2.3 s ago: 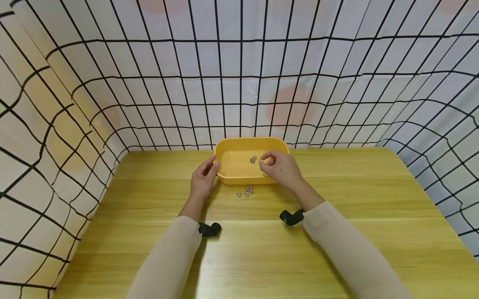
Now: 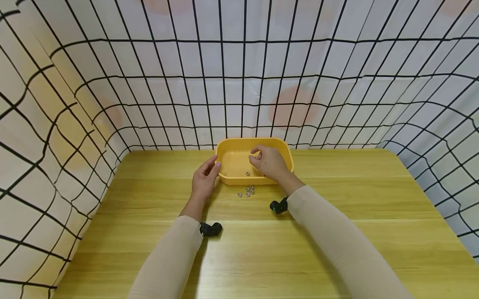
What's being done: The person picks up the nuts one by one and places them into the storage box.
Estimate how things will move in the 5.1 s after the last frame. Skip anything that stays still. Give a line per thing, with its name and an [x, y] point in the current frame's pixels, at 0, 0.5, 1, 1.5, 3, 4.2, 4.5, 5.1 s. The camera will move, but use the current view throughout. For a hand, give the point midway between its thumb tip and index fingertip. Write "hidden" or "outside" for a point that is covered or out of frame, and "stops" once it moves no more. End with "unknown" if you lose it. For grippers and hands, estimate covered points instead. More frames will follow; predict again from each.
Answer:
right hand: [253, 156] [254, 150] [257, 160] [259, 177] [255, 194] stops

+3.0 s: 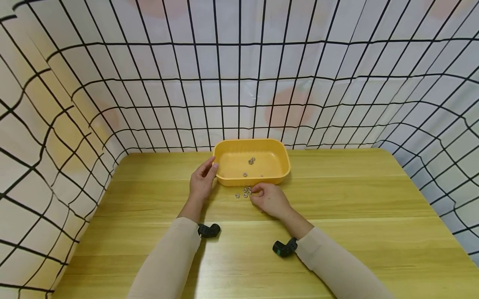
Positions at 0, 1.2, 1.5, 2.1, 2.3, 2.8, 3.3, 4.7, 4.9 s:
small silver hex nut: [249, 193] [249, 193] [248, 194] [247, 194] [248, 195] [252, 194] [258, 187] [257, 161] [256, 159]
right hand: [253, 195] [251, 196] [250, 195] [251, 197] [251, 197] [254, 196] [260, 189] [260, 163] [260, 161]

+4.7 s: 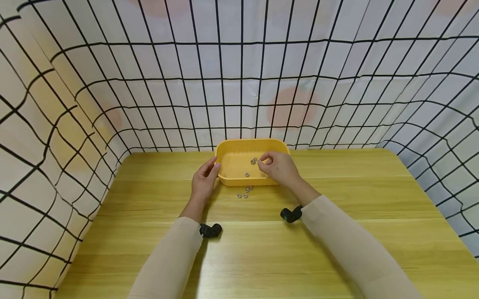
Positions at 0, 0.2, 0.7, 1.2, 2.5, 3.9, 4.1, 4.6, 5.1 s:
small silver hex nut: [251, 188] [251, 188] [251, 188] [251, 188] [251, 188] [251, 188] [251, 188] [248, 188] [242, 192]
right hand: [262, 163] [262, 161] [259, 160] [259, 161] [258, 155] [256, 193] [257, 194] [252, 194] [248, 197]

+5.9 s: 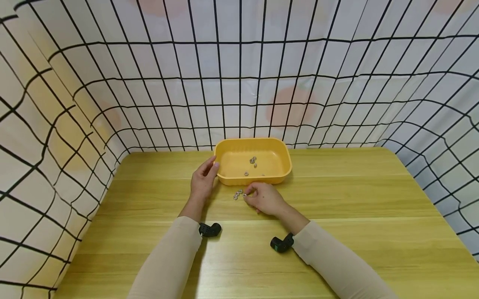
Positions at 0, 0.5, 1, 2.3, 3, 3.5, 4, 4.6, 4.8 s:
small silver hex nut: [245, 195] [245, 196] [247, 198] [260, 183] [263, 169] [261, 163] [259, 158] stops
right hand: [247, 197] [247, 198] [250, 199] [263, 185] [266, 170] [264, 165] [263, 159] [262, 156] [262, 155]

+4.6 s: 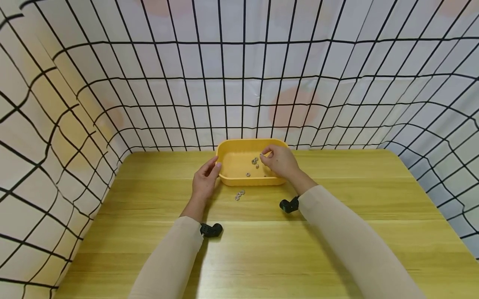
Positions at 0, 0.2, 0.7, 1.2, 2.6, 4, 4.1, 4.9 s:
small silver hex nut: [262, 155] [261, 155] [261, 155] [259, 165] stops
right hand: [264, 156] [264, 156] [264, 156] [264, 154] [257, 164] [252, 194] [252, 196] [244, 195]

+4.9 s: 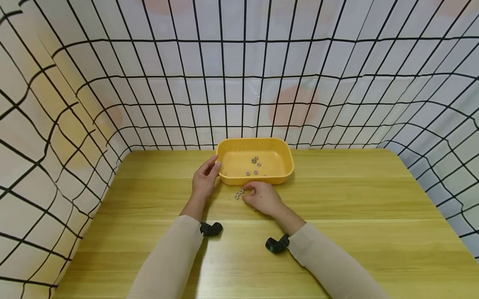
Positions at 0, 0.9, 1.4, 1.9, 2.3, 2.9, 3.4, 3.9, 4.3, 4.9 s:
small silver hex nut: [242, 191] [241, 193] [242, 195] [245, 197] [251, 193] [258, 182] [261, 173] [260, 165] [258, 161] [254, 158]
right hand: [244, 193] [243, 195] [244, 197] [247, 198] [253, 195] [261, 185] [264, 176] [264, 166] [262, 163] [257, 159]

